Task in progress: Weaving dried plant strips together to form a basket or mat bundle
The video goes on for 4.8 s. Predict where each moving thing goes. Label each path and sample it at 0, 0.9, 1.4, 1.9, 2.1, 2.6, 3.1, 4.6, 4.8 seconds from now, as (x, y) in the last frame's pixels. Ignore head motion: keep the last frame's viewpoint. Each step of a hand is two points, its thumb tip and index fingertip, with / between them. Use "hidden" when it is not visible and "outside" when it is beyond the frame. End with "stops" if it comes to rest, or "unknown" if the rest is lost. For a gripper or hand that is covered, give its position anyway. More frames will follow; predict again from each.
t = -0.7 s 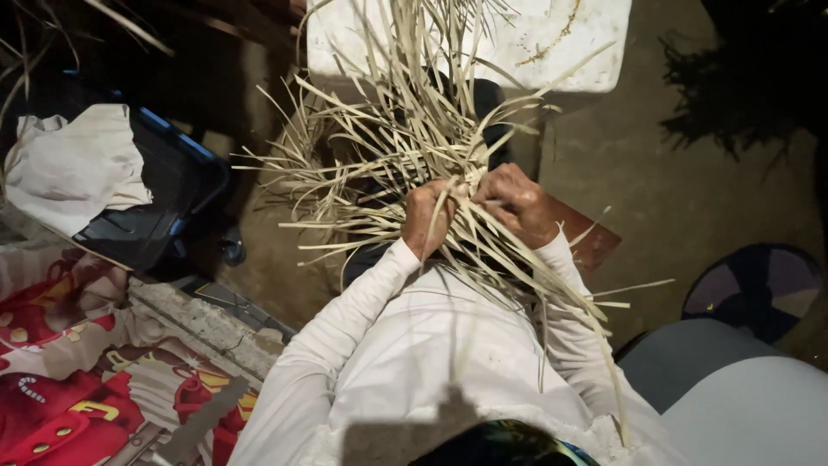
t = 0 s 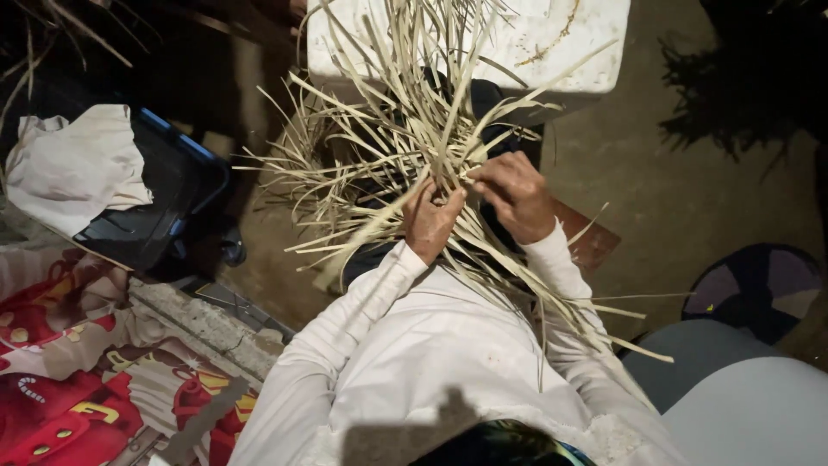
left hand: (462, 191)/(449, 189) (461, 180)/(444, 208) (474, 185)/(459, 193) (420, 213)/(416, 208) (371, 204)/(366, 197) (444, 190)/(436, 202) (455, 201)/(450, 207) (460, 201)/(466, 194) (456, 195)/(468, 195)
right hand: (474, 186)/(471, 177) (536, 200)/(529, 202) (398, 321)/(384, 321) (469, 224)/(457, 213) (481, 223)/(465, 214) (494, 203)/(488, 191) (465, 198)/(464, 186) (466, 190)/(474, 177) (486, 225)/(478, 206)

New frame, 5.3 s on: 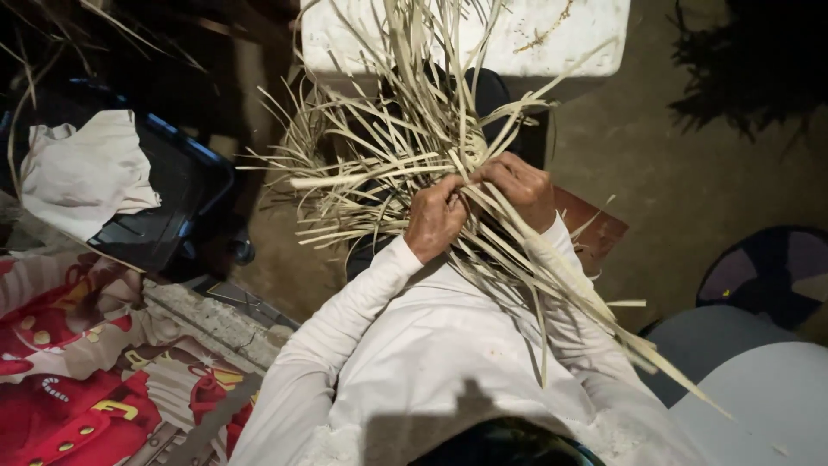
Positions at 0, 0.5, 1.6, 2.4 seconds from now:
left hand: (463, 197)/(471, 190) (453, 200)/(470, 192) (472, 180)/(469, 190) (472, 192)/(466, 198)

